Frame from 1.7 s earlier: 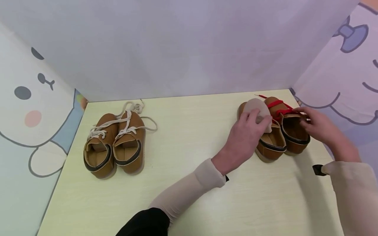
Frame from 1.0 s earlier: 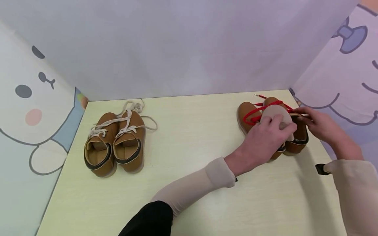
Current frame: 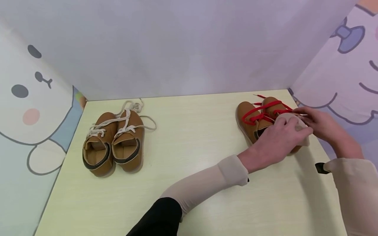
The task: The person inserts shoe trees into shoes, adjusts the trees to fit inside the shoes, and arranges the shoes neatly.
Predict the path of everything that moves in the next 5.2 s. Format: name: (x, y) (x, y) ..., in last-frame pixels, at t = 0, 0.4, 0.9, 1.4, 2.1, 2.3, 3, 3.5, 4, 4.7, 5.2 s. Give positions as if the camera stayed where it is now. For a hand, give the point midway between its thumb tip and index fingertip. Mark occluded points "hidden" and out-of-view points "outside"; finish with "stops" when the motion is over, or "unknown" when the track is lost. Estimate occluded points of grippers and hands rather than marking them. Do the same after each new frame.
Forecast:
beige foam shoe tree: (292, 127) (297, 130) (302, 128) (305, 131) (303, 132) (302, 131) (299, 132) (297, 131) (297, 130) stops
left hand: (305, 134) (308, 135) (316, 131) (312, 128) (307, 128) (304, 127) (297, 119) (292, 117) stops
right hand: (298, 115) (298, 115) (301, 117) (301, 117) (307, 117) (311, 118) (316, 126) (310, 126) (304, 130) (305, 128) (304, 125)

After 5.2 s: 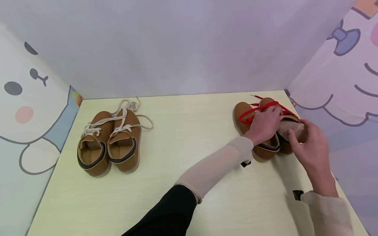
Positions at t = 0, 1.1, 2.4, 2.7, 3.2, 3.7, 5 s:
left hand: (286, 117) (286, 119) (290, 123) (289, 123) (286, 122) (286, 122) (281, 132)
right hand: (300, 126) (293, 121) (300, 122) (298, 123) (295, 123) (295, 122) (290, 121)

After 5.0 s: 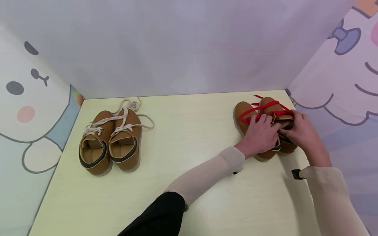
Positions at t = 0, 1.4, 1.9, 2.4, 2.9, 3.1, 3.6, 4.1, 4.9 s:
left hand: (281, 132) (284, 125) (284, 125) (283, 125) (282, 126) (283, 125) (271, 123) (264, 123) (260, 123)
right hand: (289, 121) (289, 122) (288, 121) (287, 119) (286, 119) (288, 119) (283, 121) (274, 124) (266, 123)

